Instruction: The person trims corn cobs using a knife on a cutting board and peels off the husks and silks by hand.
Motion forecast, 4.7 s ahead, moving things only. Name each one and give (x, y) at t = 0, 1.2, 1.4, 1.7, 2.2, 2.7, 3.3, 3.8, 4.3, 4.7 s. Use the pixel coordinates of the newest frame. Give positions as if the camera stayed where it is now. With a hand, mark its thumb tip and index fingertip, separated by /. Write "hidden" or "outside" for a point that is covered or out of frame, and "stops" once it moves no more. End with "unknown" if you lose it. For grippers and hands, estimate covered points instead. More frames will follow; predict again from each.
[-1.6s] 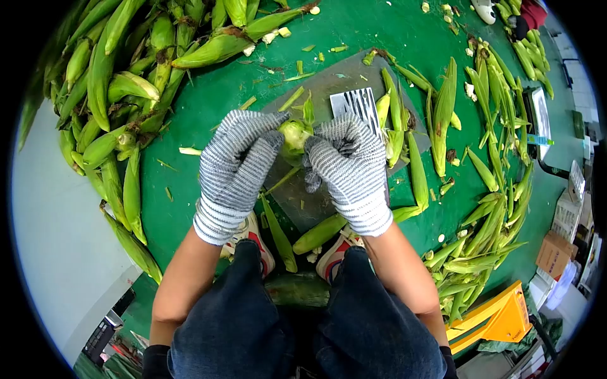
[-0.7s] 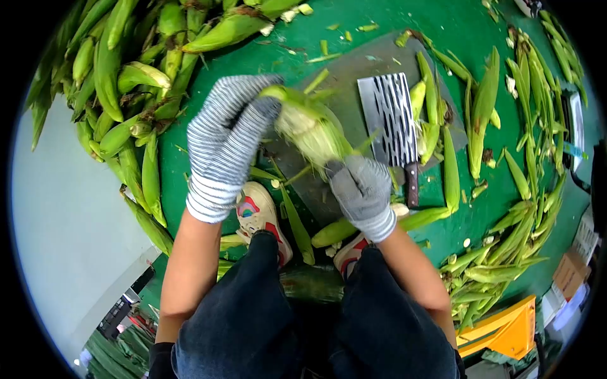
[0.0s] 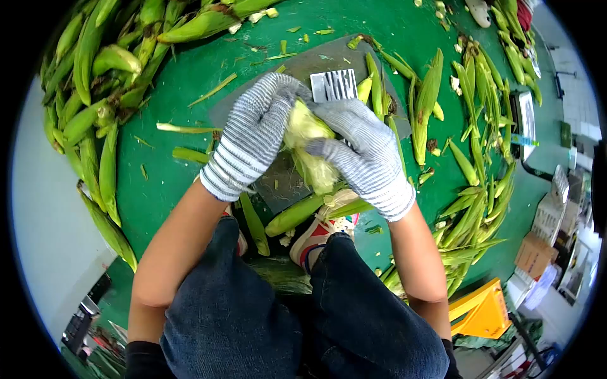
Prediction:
corn cob in green husk: (309, 144) (302, 142) (306, 163) (309, 137) (291, 119) (280, 147) (273, 116) (296, 107) (297, 65) (299, 110)
left hand: (287, 99)/(299, 93) (296, 89)/(309, 108) (320, 126)/(303, 122) (297, 140)/(314, 133) (265, 115)/(302, 113) (263, 160)/(290, 153) (245, 128)/(275, 126) (260, 119)/(296, 113) (268, 68)/(275, 66) (277, 98)/(287, 94)
right hand: (317, 146)/(318, 113) (349, 192)/(370, 162) (321, 173)/(339, 139) (331, 147)/(339, 131) (385, 103)/(369, 126) (322, 155)/(345, 196) (290, 191)/(292, 191) (342, 126)/(351, 127) (329, 94)/(330, 80) (338, 111)/(335, 110)

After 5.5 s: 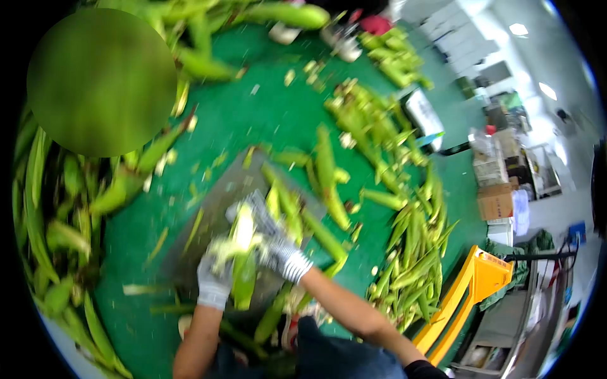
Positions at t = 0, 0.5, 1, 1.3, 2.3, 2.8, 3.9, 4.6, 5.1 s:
corn cob in green husk: (243, 258) (240, 260) (150, 316) outside outside stops
corn cob in green husk: outside outside outside outside hidden (212, 274) (207, 265) (200, 267) (227, 254)
cleaver with patterned blade: (249, 208) (249, 208) (249, 208) (249, 208) (275, 220) (281, 230) (290, 180) (264, 212) (299, 216)
corn stalk end with husk leaf: hidden hidden hidden hidden hidden hidden hidden (250, 231) (281, 230)
left hand: (212, 251)/(221, 243) (232, 257)/(230, 246) (184, 328)/(158, 309) outside (94, 376)/(88, 368) (214, 283)/(212, 277) (189, 304)/(165, 284) (184, 312)/(160, 284) (216, 253)/(179, 225)
right hand: (263, 243)/(259, 231) (262, 237)/(261, 224) (222, 307)/(216, 295) (242, 327)/(236, 321) (296, 279)/(298, 257) (313, 279)/(321, 272) (306, 262)/(312, 250) (287, 264)/(290, 259) (309, 274)/(314, 270)

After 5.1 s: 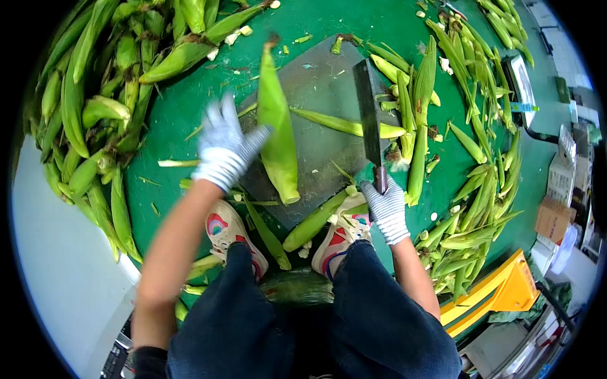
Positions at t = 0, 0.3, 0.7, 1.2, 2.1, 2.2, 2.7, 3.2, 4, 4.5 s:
corn cob in green husk: (276, 133) (289, 130) (272, 147) (290, 130) (269, 158) (293, 152) (248, 182) (243, 175) (254, 180) (294, 184)
cleaver with patterned blade: (370, 118) (348, 128) (445, 85) (327, 108) (352, 103) (349, 89) stops
corn stalk end with husk leaf: (346, 124) (385, 121) stops
left hand: (264, 131)/(228, 94) (264, 175)/(253, 134) (253, 177)/(240, 150) (274, 162)/(270, 121) (265, 196)/(260, 139) (280, 193)/(275, 131) (249, 207)/(217, 167) (219, 174)/(211, 161) (214, 123)/(227, 125) (273, 155)/(265, 164)
right hand: (364, 184)/(371, 182) (353, 190)/(363, 187) (388, 135)/(400, 130) (350, 170)/(354, 166) (378, 156)/(399, 141) (380, 149)/(381, 148) (273, 176)/(273, 189) (276, 185)/(288, 194) (303, 180)/(301, 186) (281, 218)/(286, 211)

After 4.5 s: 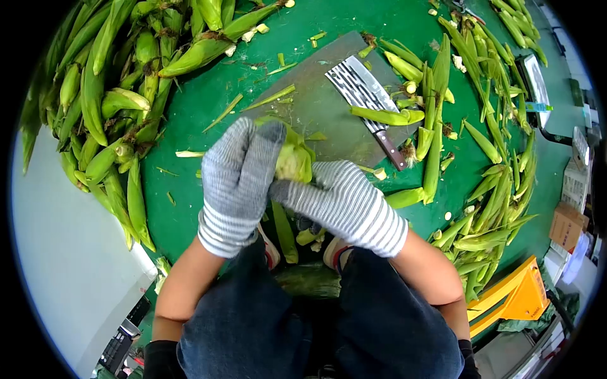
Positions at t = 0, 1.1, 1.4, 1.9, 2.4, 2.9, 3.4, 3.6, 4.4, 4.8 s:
corn cob in green husk: (289, 159) (347, 116) (355, 128) (359, 134) (384, 166) (327, 165) (316, 148) (324, 168) (393, 34) (445, 27)
corn cob in green husk: (201, 55) (201, 55) (201, 55) (201, 55) (201, 55) (201, 55) (201, 55) (201, 55) (214, 51) (241, 79)
left hand: (274, 136)/(268, 145) (290, 118)/(289, 97) (283, 112)/(278, 91) (298, 97)/(296, 96) (290, 124)/(299, 119) (250, 96)/(265, 116) (297, 213)/(276, 100) (308, 234)/(310, 165) (201, 66)/(190, 44) (254, 107)/(243, 96)
right hand: (282, 195)/(289, 192) (327, 156)/(326, 159) (324, 156)/(320, 158) (300, 157)/(312, 116) (372, 125)/(355, 117) (342, 247)/(335, 191) (317, 149)/(332, 107) (393, 112)/(401, 102) (396, 52)/(397, 49) (386, 133)/(392, 126)

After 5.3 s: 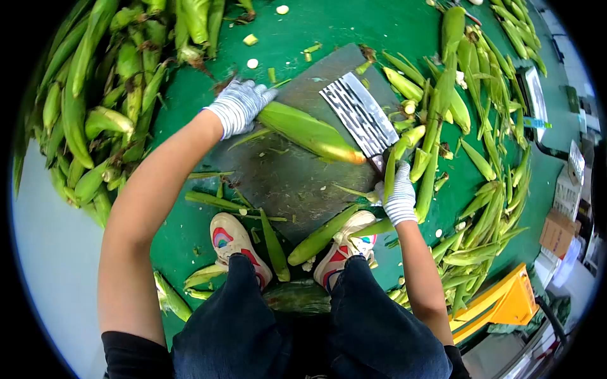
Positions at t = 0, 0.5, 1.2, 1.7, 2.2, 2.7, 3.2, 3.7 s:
corn cob in green husk: (299, 128) (269, 174) (276, 150) (269, 152) (282, 160) (255, 183) (269, 152) (250, 170)
cleaver with patterned blade: (360, 118) (358, 143) (531, 142) (324, 127) (333, 125) (381, 139) (325, 136) (313, 146)
corn stalk end with husk leaf: (396, 156) (374, 202) hidden hidden hidden hidden hidden hidden
left hand: (251, 123)/(272, 92) (234, 212)/(221, 173) (234, 191)/(227, 160) (237, 182)/(245, 176) (254, 191)/(256, 184) (214, 204)/(217, 177) (255, 184)/(260, 145) (258, 189)/(245, 150)
right hand: (380, 184)/(398, 168) (365, 225)/(368, 220) (381, 192)/(376, 205) (332, 197)/(340, 200) (326, 204)/(333, 196) (372, 206)/(378, 210) (338, 218)/(349, 211) (325, 207)/(334, 207)

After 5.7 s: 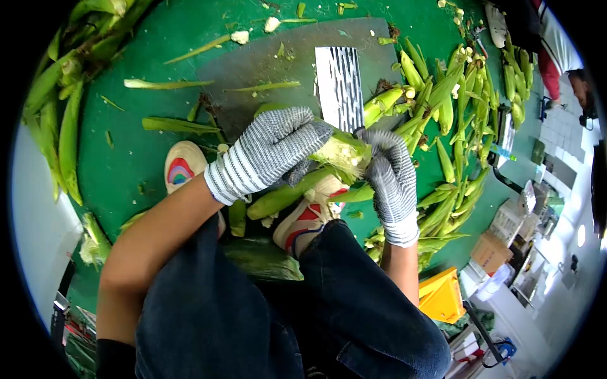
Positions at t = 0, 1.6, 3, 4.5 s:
corn cob in green husk: (327, 150) (294, 139) (451, 52) hidden
left hand: (322, 137)/(321, 138) (267, 147)/(267, 134) (236, 29)/(237, 23) unknown
right hand: (365, 159)/(364, 149) (307, 162)/(336, 129) (430, 58)/(451, 59) (385, 222)/(392, 207)

